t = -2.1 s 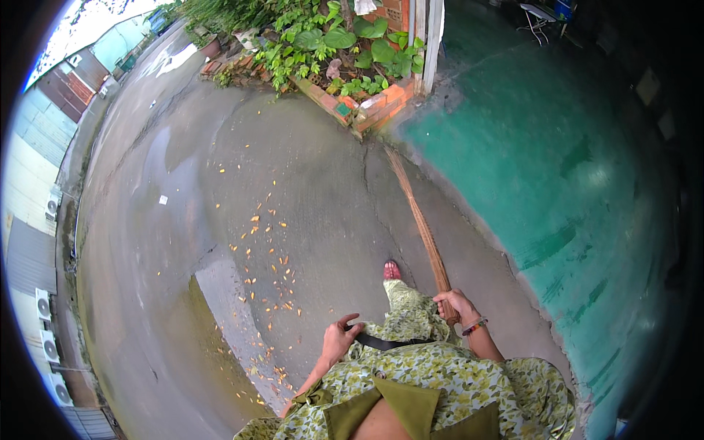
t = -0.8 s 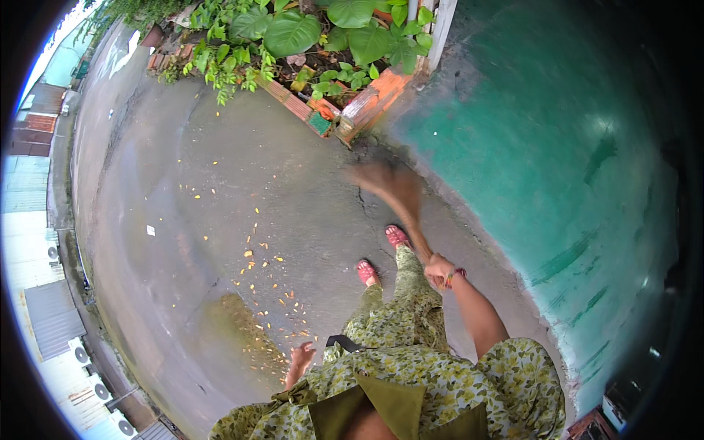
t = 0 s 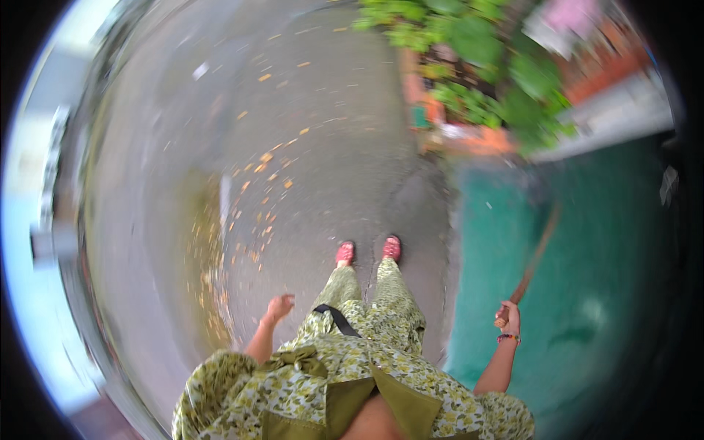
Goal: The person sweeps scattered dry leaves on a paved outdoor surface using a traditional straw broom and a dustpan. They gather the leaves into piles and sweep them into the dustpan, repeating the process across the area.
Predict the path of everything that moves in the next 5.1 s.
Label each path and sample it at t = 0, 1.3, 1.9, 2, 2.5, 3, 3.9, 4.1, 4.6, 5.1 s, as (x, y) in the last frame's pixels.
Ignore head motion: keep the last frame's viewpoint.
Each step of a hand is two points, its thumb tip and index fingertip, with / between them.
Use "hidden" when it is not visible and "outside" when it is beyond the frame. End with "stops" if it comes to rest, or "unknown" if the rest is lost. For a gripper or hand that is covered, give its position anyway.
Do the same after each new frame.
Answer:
straw broom: (530, 271) (264, 224) (255, 188) (267, 176) (206, 195) (315, 115) (303, 80) (265, 93) (232, 73) (281, 44)
dry yellow leaves: (251, 203) (251, 203) (251, 203) (251, 203) (226, 243) (212, 216) stops
left hand: (293, 304)/(293, 296) (277, 244)/(281, 246) (280, 207)/(285, 205) (293, 189)/(296, 192) (230, 188)/(229, 193) (333, 128)/(335, 133) (316, 97)/(319, 99) (265, 110)/(265, 115) (243, 91)/(252, 98) (210, 200)/(213, 202)
right hand: (503, 302)/(505, 303) (258, 273)/(259, 274) (264, 240)/(267, 240) (271, 217)/(275, 218) (230, 196)/(234, 196) (304, 141)/(305, 141) (286, 106)/(287, 108) (243, 128)/(245, 129) (230, 104)/(236, 105) (268, 73)/(269, 71)

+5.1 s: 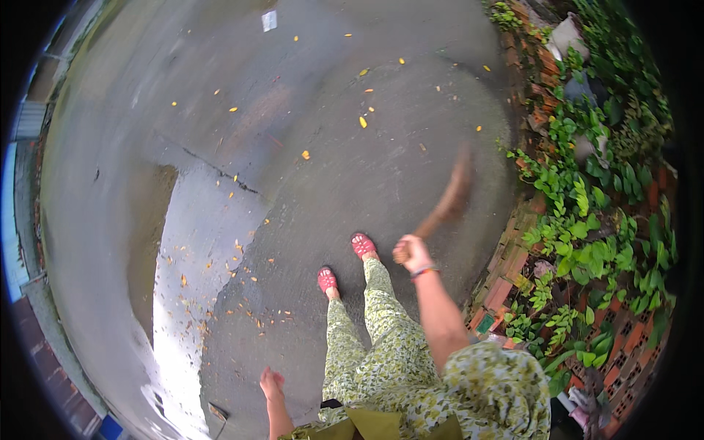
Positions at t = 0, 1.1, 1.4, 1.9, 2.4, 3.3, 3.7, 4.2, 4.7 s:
straw broom: (444, 208) (306, 393) (239, 322) (260, 390) (176, 318) (215, 363) (172, 365) (223, 404) (191, 394)
dry yellow leaves: (209, 291) (209, 291) (215, 285) (236, 216) stops
left hand: (271, 371)/(271, 366) (330, 374)/(333, 376) (261, 313)/(264, 315) (270, 375)/(273, 376) (194, 314)/(197, 307) (220, 345)/(230, 346) (192, 374)/(191, 367) (226, 391)/(230, 391) (203, 398)/(206, 392)
right hand: (402, 238)/(405, 239) (324, 399)/(326, 395) (273, 347)/(275, 347) (279, 391)/(281, 389) (207, 341)/(208, 341) (214, 368)/(215, 367) (211, 392)/(212, 393) (219, 406)/(221, 405) (219, 415)/(218, 416)

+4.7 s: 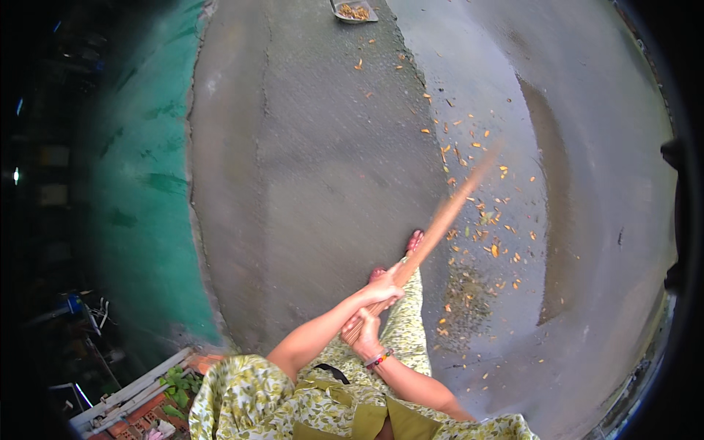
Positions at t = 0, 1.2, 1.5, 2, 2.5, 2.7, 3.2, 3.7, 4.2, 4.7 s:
straw broom: (429, 241) (377, 112) (310, 78) (436, 65) (291, 40) (339, 45) (435, 18) (290, 25) outside (237, 54)
dry yellow leaves: (475, 231) (475, 231) (475, 231) (474, 98) (466, 69) (466, 69) (466, 69) (466, 69) (466, 69) hidden
left hand: (402, 296)/(402, 266) (383, 165)/(363, 142) (325, 93)/(321, 95) (421, 79)/(424, 79) (303, 53)/(295, 55) (357, 54)/(339, 58) (421, 31)/(416, 29) (309, 31)/(309, 31) outside/(346, 10) (252, 46)/(248, 63)
right hand: (357, 309)/(357, 315) (386, 205)/(387, 198) (517, 162)/(515, 164) (456, 125)/(454, 126) (497, 139)/(498, 142) (502, 115)/(503, 116) (510, 79)/(511, 82) (497, 62)/(499, 66) outside outside

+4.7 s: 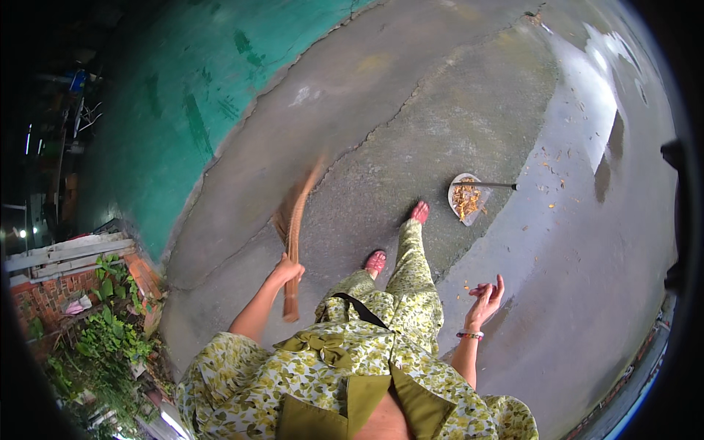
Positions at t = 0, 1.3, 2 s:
straw broom: (293, 236) (431, 138) (412, 40)
long-handled gray dustpan: (469, 198) (463, 219) (439, 246)
left hand: (299, 272)/(292, 258) (417, 165)/(413, 152) (408, 50)/(404, 50)
right hand: (490, 284)/(498, 275) (499, 237)/(496, 239) (475, 265)/(470, 267)

